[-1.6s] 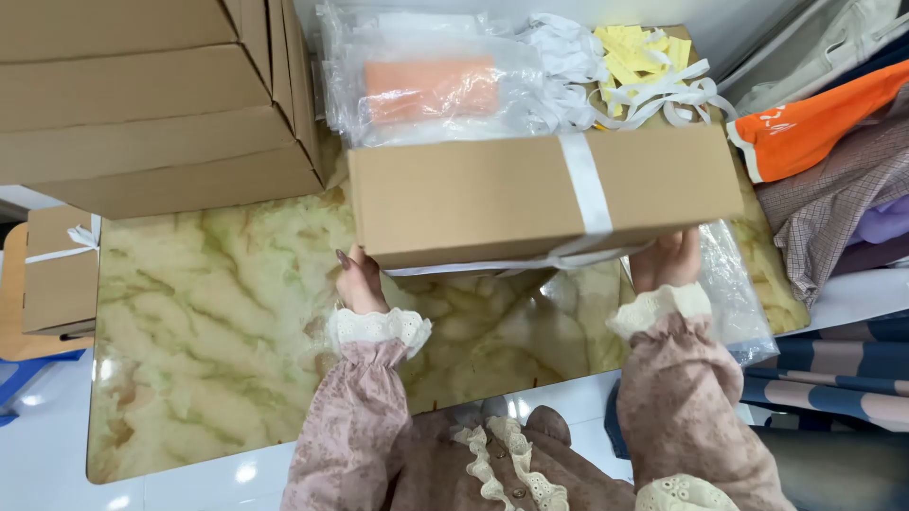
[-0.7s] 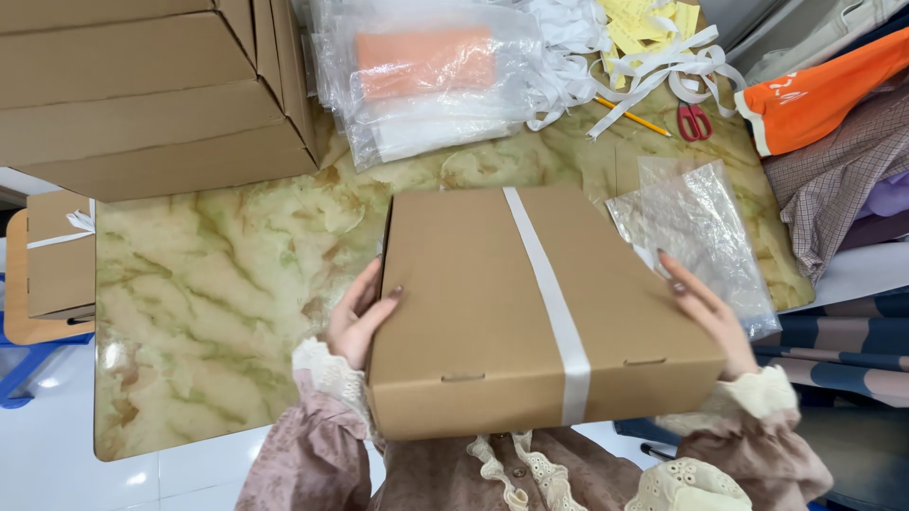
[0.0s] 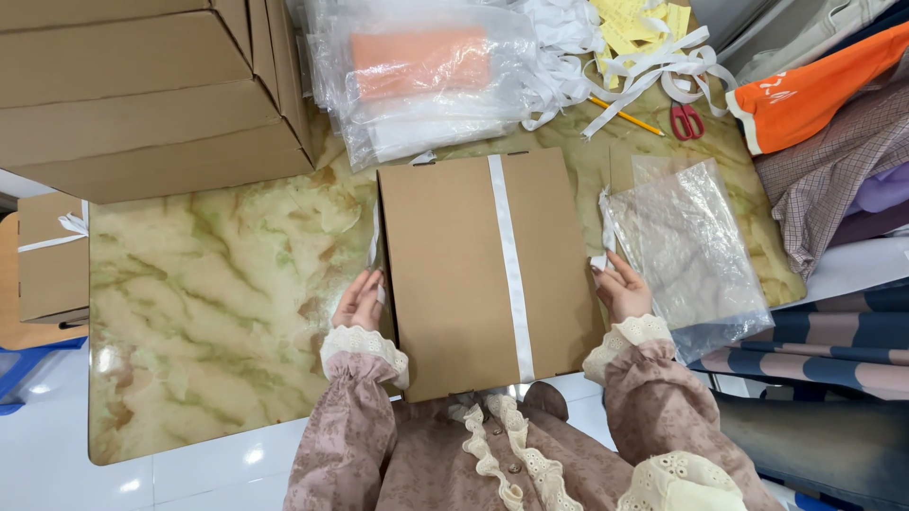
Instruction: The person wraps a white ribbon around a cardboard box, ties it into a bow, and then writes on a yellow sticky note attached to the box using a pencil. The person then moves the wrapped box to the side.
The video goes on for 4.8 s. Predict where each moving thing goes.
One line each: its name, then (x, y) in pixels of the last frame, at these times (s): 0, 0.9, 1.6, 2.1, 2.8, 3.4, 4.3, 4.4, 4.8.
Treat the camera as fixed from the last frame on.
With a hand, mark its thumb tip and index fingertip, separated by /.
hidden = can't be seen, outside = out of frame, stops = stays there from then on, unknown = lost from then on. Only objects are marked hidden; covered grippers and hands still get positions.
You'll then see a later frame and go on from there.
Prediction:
white ribbon: (511, 270) (511, 272) (517, 284) (521, 285) (505, 255) stops
left hand: (378, 291)/(366, 272) (356, 206)/(344, 188) (522, 133)/(539, 119) (532, 204)/(522, 184) (512, 276)/(508, 274) (507, 279)/(495, 271) (495, 289)/(491, 282) stops
right hand: (592, 273)/(609, 254) (617, 201)/(612, 184) (590, 208)/(573, 188) (607, 245)/(594, 203) (578, 278)/(571, 259) (567, 280)/(565, 264) (518, 276)/(519, 271) (517, 278)/(522, 270) (509, 283)/(519, 274)

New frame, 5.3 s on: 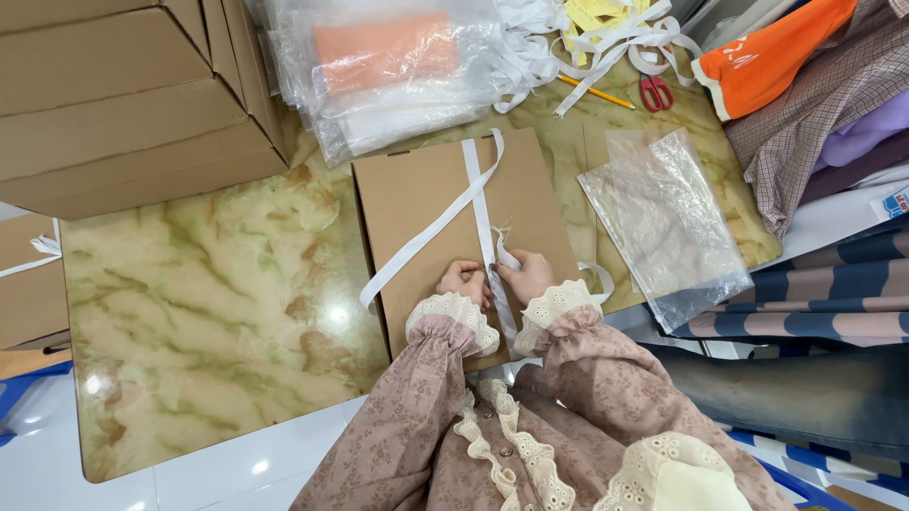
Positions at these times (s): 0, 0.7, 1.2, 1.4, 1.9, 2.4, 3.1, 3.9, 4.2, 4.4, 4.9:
white ribbon: (489, 247) (489, 251) (492, 250) (493, 250) (494, 258) (493, 264) (493, 273) (490, 259) (484, 232) (482, 218) (475, 205)
left hand: (480, 277)/(482, 269) (493, 266)/(494, 270) (496, 264)/(495, 269) (497, 265)/(496, 270) (492, 272)/(494, 279) (478, 271)/(478, 270) (355, 296)/(357, 302) (358, 281)/(340, 282) (430, 238)/(407, 229) (435, 243)/(415, 235) (432, 241)/(424, 243)
right hand: (496, 270)/(500, 265) (499, 268)/(504, 270) (521, 254)/(517, 257) (527, 256)/(522, 257) (509, 264)/(499, 264) (509, 262)/(499, 263) (531, 253)/(520, 243) (505, 225)/(507, 221) (491, 216)/(495, 217) (485, 191)/(498, 200) (492, 169)/(497, 173)

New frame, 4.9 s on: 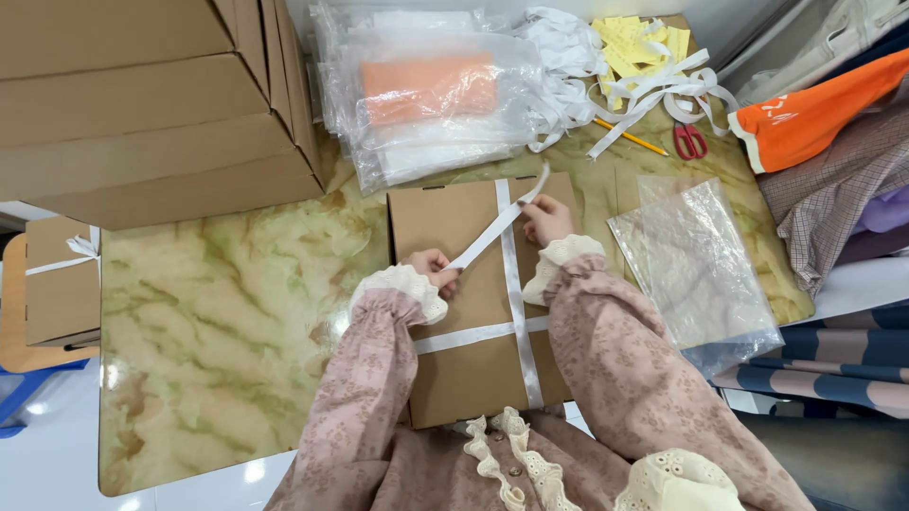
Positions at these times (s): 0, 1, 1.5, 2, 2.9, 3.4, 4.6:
white ribbon: (501, 241) (507, 258) (510, 265) (508, 276) (512, 299) (518, 294) (526, 289)
left hand: (458, 276)/(449, 276) (472, 271)/(459, 251) (496, 274)/(494, 283) (489, 282)/(486, 291) (476, 297)/(473, 304) (509, 292)/(508, 294) (513, 288)/(509, 291)
right hand: (520, 206)/(524, 210) (519, 239)/(522, 245) (515, 250)/(515, 258) (507, 262)/(506, 270) (512, 300)/(515, 299) (522, 294)/(522, 300) (567, 268)/(565, 269)

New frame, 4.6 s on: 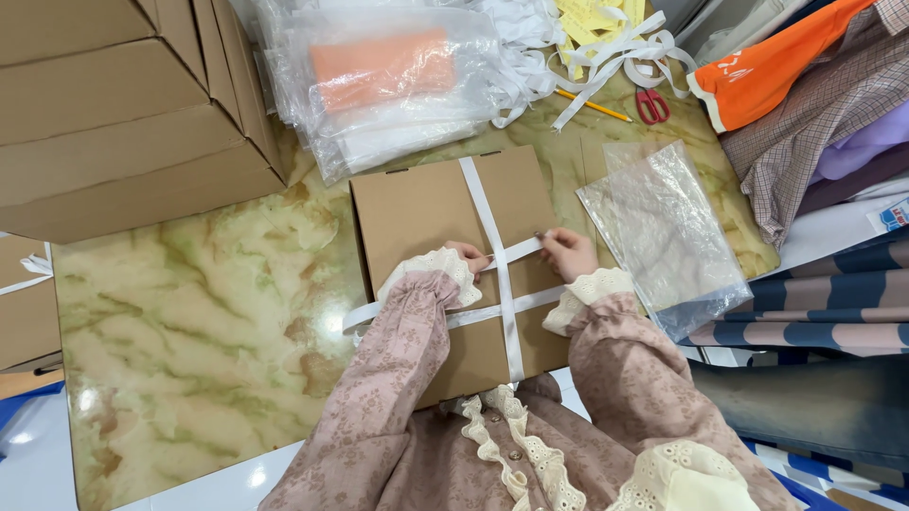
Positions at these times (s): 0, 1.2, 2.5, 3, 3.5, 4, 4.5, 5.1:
brown cardboard box: (463, 273) (463, 273) (463, 273) (463, 273) (463, 273) (463, 273) (476, 266) (510, 279)
white ribbon: (503, 265) (499, 278) (501, 271) (502, 266) (503, 263) (501, 263) (502, 264) (534, 281)
left hand: (489, 265)/(486, 269) (385, 345)/(362, 344) (382, 275)/(382, 294) (388, 258)/(387, 275) (388, 252)/(381, 260) (394, 271)/(377, 285) (399, 260)/(388, 286) (427, 246)/(408, 270)
right hand: (542, 240)/(541, 242) (586, 222)/(584, 231) (578, 219)/(579, 229) (583, 216)/(583, 225) (589, 213)/(587, 222) (585, 213)/(584, 222) (589, 217)/(588, 224) (626, 263)/(626, 268)

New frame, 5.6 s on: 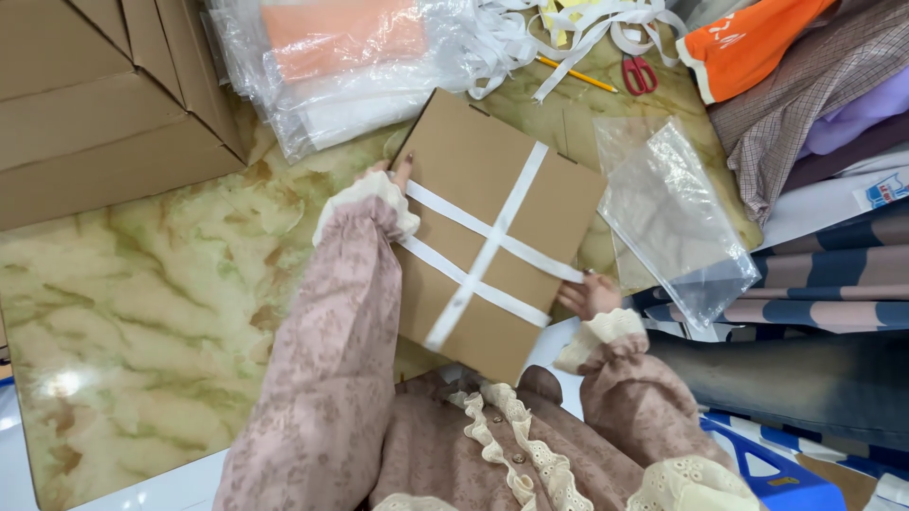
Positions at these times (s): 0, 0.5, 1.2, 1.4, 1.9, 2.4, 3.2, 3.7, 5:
brown cardboard box: (479, 238) (462, 233) (411, 232) stops
white ribbon: (490, 247) (474, 248) (421, 245) (418, 242) (422, 241) (424, 239) (430, 234) (427, 236) (385, 230)
left hand: (409, 170)/(376, 177) (364, 239)/(317, 233) (314, 236)/(251, 233) (306, 201)/(248, 188) (331, 164)/(308, 161) (312, 155)/(315, 152) (300, 144)/(305, 150) (300, 141)/(303, 147) (388, 134)/(397, 142)
right hand: (583, 271)/(585, 272) (568, 265)/(567, 273) (507, 291)/(507, 298) (506, 294)/(508, 300) (506, 294)/(507, 302) (517, 286)/(518, 292) (544, 294)/(543, 300) (537, 300)/(537, 307) (400, 219)/(393, 220)

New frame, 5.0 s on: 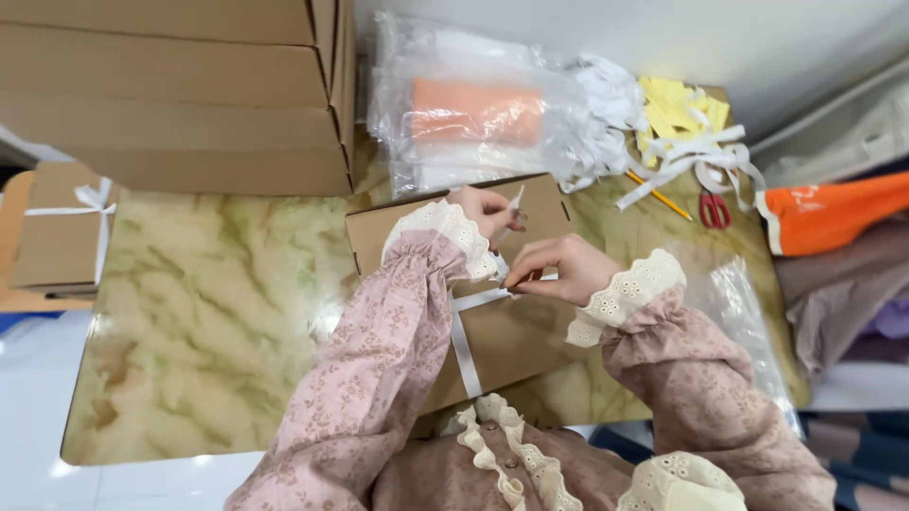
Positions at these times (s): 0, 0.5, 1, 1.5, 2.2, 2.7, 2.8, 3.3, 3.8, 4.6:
white ribbon: (490, 291) (521, 281) (513, 272) (495, 269) (497, 265) (493, 270) (493, 269) (499, 273) stops
left hand: (515, 209)/(520, 217) (532, 227)/(533, 237) (476, 265)/(480, 241) (459, 274)/(453, 263) (468, 271)/(465, 263) (467, 267)/(464, 255) (469, 272)/(463, 258) (484, 285)/(480, 284) (481, 283)/(475, 287) (479, 293)/(471, 297)
right hand: (512, 286)/(505, 285) (542, 264)/(535, 267) (521, 245)/(514, 243) (472, 224)/(464, 214) (501, 273)/(492, 245) (492, 262)/(493, 260) (493, 260)/(494, 261) (492, 261)/(491, 263) (525, 256)/(512, 242) (528, 246)/(531, 241)

